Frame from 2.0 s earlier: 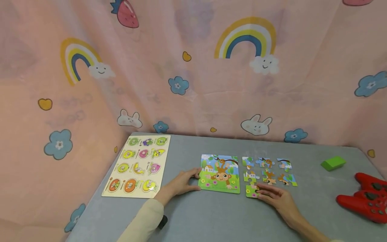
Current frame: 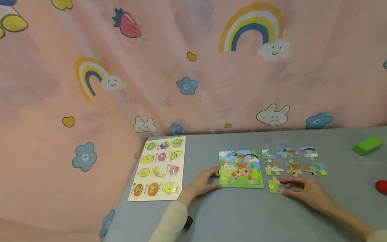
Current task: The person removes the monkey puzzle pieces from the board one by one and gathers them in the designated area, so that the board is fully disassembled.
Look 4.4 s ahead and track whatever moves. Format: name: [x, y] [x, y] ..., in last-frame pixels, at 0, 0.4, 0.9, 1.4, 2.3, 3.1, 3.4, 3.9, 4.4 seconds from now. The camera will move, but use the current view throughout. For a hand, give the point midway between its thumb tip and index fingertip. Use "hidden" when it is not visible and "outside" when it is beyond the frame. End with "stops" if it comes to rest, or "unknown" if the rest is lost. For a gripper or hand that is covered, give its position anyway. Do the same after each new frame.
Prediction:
right hand: [284, 184] [284, 185] [281, 177] [263, 172] [248, 178] stops

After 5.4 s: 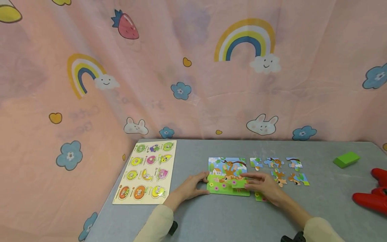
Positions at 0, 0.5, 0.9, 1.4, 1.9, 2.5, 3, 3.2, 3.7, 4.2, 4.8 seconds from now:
green jigsaw edge piece with monkey body: [238, 183] [248, 186] [257, 189] [267, 192] [277, 194] [285, 196] [286, 197] stops
right hand: [247, 179] [257, 183] [264, 185] [275, 187] [284, 189] [292, 191] [294, 193] [294, 193] [290, 184] [272, 179] [248, 180]

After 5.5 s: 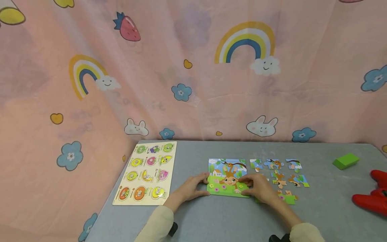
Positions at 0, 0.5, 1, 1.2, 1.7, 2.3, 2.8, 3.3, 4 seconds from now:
green jigsaw corner piece with monkey paw: [241, 188] [238, 186] [238, 185] [242, 182] [256, 184] [268, 187] [282, 190] [293, 193] [307, 198]
right hand: [244, 187] [242, 186] [245, 182] [250, 180] [264, 181] [276, 185] [291, 187] unknown

